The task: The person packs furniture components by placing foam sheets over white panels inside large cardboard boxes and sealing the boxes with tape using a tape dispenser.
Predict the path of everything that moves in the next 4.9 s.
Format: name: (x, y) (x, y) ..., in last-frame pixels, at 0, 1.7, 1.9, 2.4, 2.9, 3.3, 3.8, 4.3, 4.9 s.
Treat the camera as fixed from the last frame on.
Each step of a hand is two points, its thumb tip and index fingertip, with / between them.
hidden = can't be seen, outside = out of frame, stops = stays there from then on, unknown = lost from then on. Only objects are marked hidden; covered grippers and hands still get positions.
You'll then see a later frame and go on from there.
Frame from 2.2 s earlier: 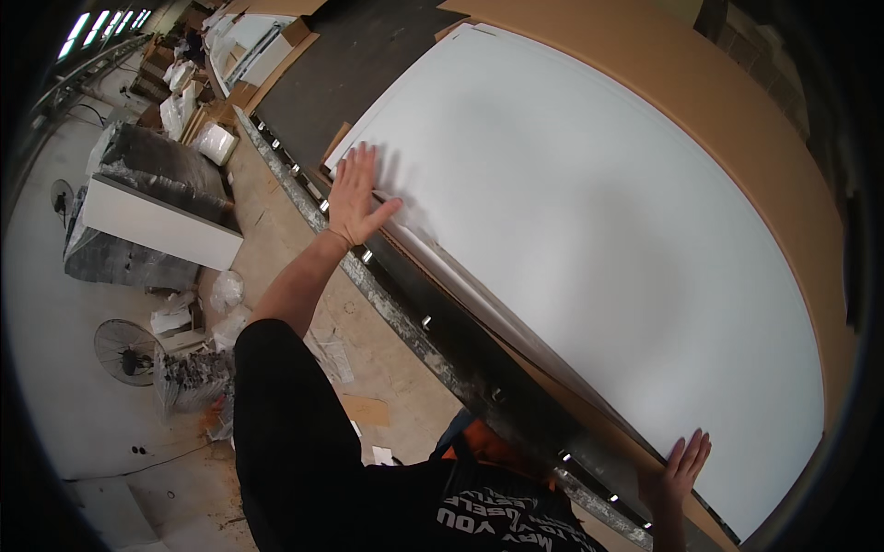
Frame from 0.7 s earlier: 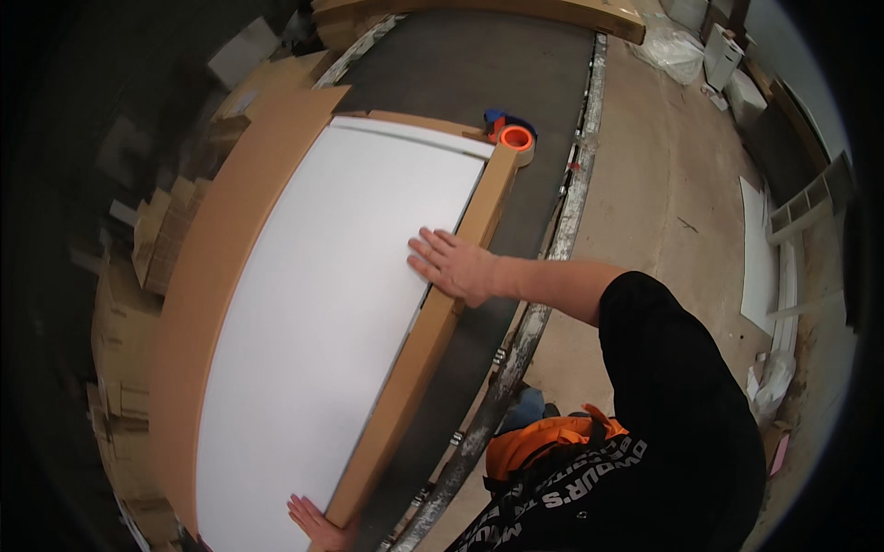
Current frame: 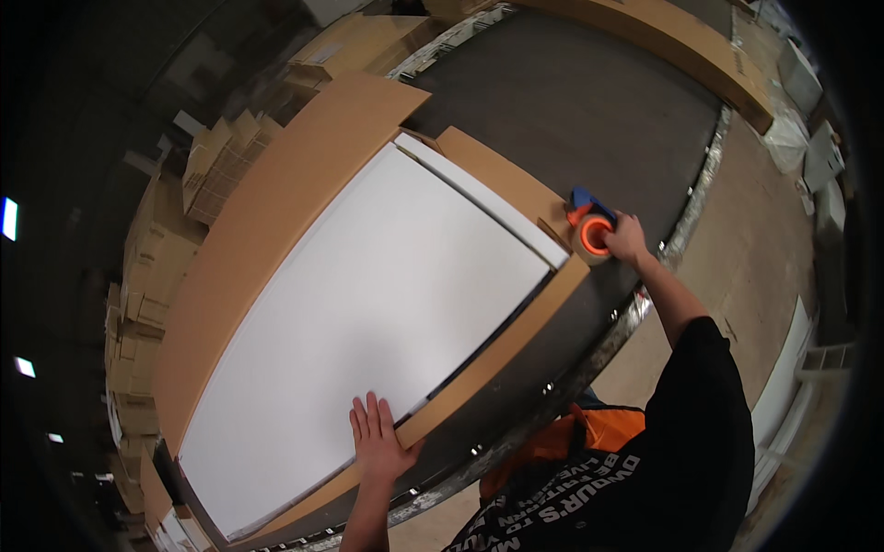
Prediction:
long flat cardboard box: (352, 304) (388, 295) (406, 303) (397, 322) (425, 308) (412, 313) (495, 256) (456, 262) (410, 311)
blue and orange tape dispenser: (591, 228) (639, 159) (639, 159) (639, 159) (639, 159) (639, 159) (639, 159) (645, 152) (567, 211)
left hand: (421, 439)/(381, 400) (438, 435)/(419, 409) (432, 428)/(415, 401) (447, 421)/(396, 358) (440, 413)/(412, 360) (292, 234)/(277, 227) (460, 325)/(436, 250) (531, 336)/(503, 273) (540, 317)/(515, 256)
right hand: (605, 235)/(610, 219) (571, 223)/(563, 204) (572, 331)/(567, 284) (558, 304)/(556, 274) (540, 288)/(544, 265) (558, 273)/(550, 260) (580, 273)/(570, 266) (647, 145)/(656, 139) (570, 204)/(552, 192)

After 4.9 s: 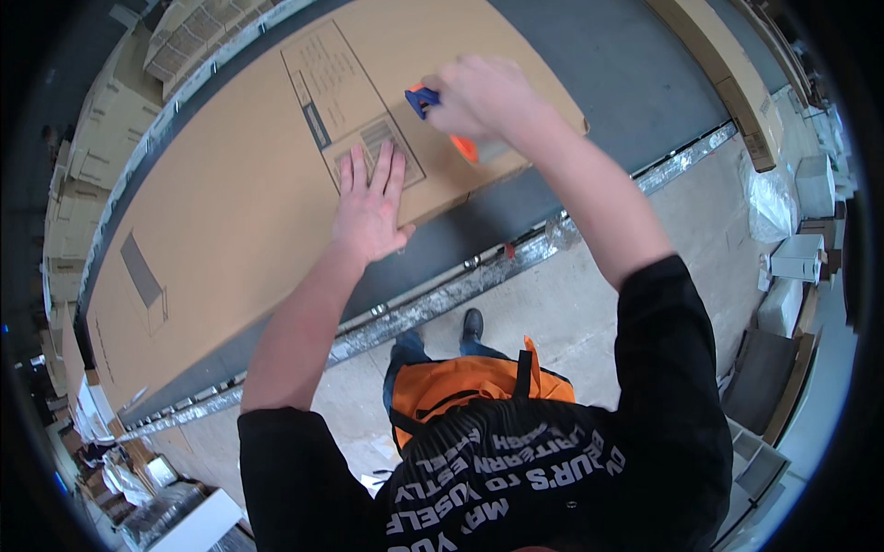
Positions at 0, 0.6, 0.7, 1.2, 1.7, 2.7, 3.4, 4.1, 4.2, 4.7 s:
long flat cardboard box: (276, 186) (297, 188) (275, 203) (241, 222) (235, 257) (212, 234) (146, 328) (140, 328) (140, 320) (129, 340)
blue and orange tape dispenser: (456, 124) (489, 190) (479, 199) (400, 283) (358, 325) (221, 187) (199, 214) stops
left hand: (406, 230)/(394, 157) (413, 224)/(403, 153) (417, 222)/(401, 151) (278, 307)/(269, 264) (299, 294)/(291, 254) (339, 276)/(331, 232) (183, 380)/(160, 381) (172, 381)/(165, 376) (168, 385)/(161, 379) (145, 394)/(142, 385)
right hand: (459, 117)/(450, 101) (484, 232)/(492, 216) (488, 240)/(498, 223) (422, 301)/(408, 245) (360, 319)/(355, 286) (234, 186)/(232, 155) (211, 366)/(186, 350) (183, 380)/(156, 372) (185, 365)/(154, 356) (188, 369)/(167, 354)

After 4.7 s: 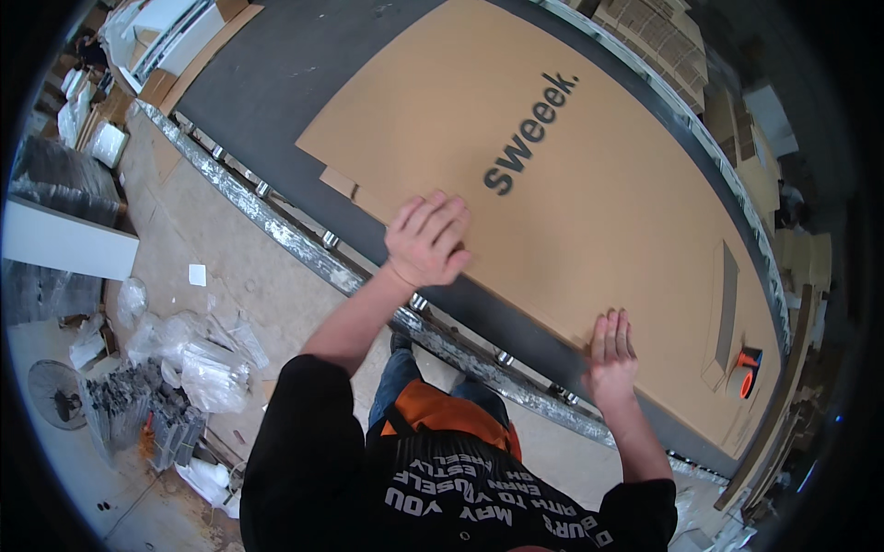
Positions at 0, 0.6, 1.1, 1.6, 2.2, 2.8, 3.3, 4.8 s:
long flat cardboard box: (608, 228) (577, 222) (655, 261) (707, 344) (703, 347) (717, 389) (714, 355) (713, 376)
blue and orange tape dispenser: (745, 375) (745, 375) (745, 375) (745, 375) (745, 375) (745, 375) (745, 399) (675, 439)
left hand: (466, 252)/(461, 221) (467, 261)/(470, 238) (420, 268)/(415, 263) (489, 277)/(480, 255) (596, 381)/(650, 354) (608, 388)/(658, 360) (604, 387)/(655, 364) (621, 398)/(671, 379)
right hand: (593, 358)/(604, 319) (626, 90)/(640, 96) (608, 272)/(628, 237) (620, 402)/(648, 386) (709, 431)/(720, 444) (688, 437)/(679, 437) (739, 390)/(747, 383) (651, 457)/(661, 442)

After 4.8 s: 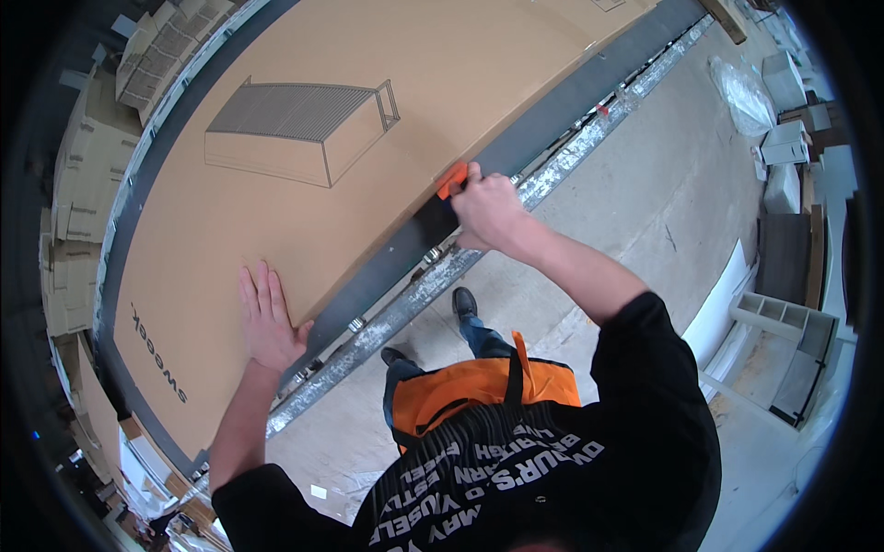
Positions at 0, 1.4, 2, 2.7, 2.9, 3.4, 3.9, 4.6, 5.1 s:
long flat cardboard box: (325, 138) (236, 287) (212, 284) (215, 249) (231, 263) (244, 260) (225, 286) (231, 269) (219, 271)
blue and orange tape dispenser: (453, 193) (317, 336) (393, 375) (241, 404) (271, 384) (317, 413) (326, 401) (280, 366) (280, 358)
left hand: (308, 326)/(272, 275) (281, 348)/(252, 306) (257, 386)/(218, 357) (253, 383)/(226, 364) (254, 379)/(226, 362) (274, 356)/(224, 334) (293, 397)/(295, 391) (213, 424)/(214, 425) (257, 402)/(213, 375)
right hand: (480, 238)/(469, 205) (337, 343)/(327, 311) (397, 378)/(394, 354) (254, 421)/(254, 403) (282, 415)/(285, 398) (353, 426)/(311, 412) (360, 407)/(316, 432) (327, 356)/(293, 368) (322, 363)/(296, 361)

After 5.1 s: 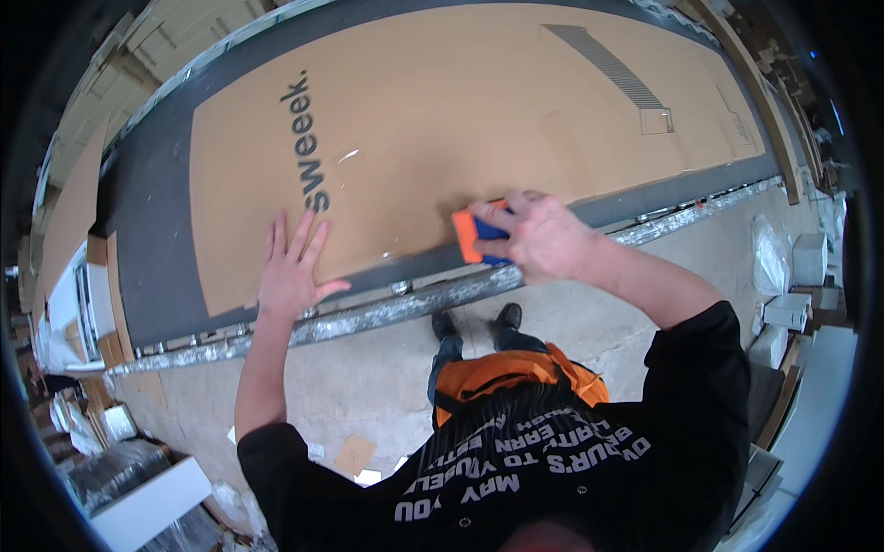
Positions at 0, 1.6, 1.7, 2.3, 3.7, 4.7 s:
long flat cardboard box: (477, 124) (692, 115) (693, 115) (717, 117) (698, 110) (646, 112)
blue and orange tape dispenser: (486, 232) (629, 195) (624, 196) (738, 165) (738, 168) (709, 234)
left hand: (344, 283)/(323, 222) (678, 186)/(678, 142) (678, 186)/(678, 142) (722, 170)/(726, 150) (701, 179)/(705, 144) (710, 149)/(690, 180)
right hand: (522, 258)/(490, 245) (719, 195)/(714, 187) (719, 195)/(714, 187) (769, 172)/(762, 166) (768, 169)/(766, 149) (737, 116)/(740, 115)

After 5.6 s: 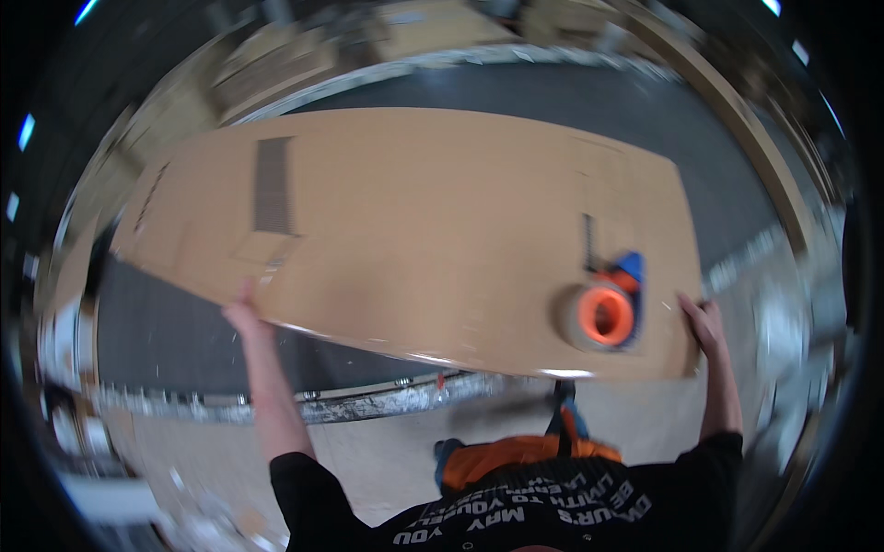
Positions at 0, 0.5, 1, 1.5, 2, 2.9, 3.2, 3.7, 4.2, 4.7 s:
long flat cardboard box: (421, 235) (390, 362) (378, 371) (305, 421) (319, 422) (287, 353) (261, 325) (271, 326) (294, 339) (372, 398)
blue and orange tape dispenser: (605, 306) (605, 306) (605, 306) (605, 306) (605, 306) (292, 381) (452, 352) (509, 298) (557, 382) (492, 452)
left hand: (243, 283)/(241, 275) (237, 432)/(216, 415) (409, 517)/(366, 486) (322, 521)/(285, 500) (320, 530)/(291, 508) (429, 514)/(430, 490) (449, 511)/(453, 477) (463, 501)/(465, 457) (456, 503)/(468, 467) (447, 510)/(452, 476)
right hand: (681, 298)/(685, 311) (477, 508)/(493, 496) (533, 380)/(538, 365) (469, 485)/(475, 472) (503, 499)/(502, 476) (233, 454)/(221, 443) (400, 465)/(382, 456) (481, 397)/(477, 360) (515, 501)/(511, 472) (497, 518)/(501, 504)

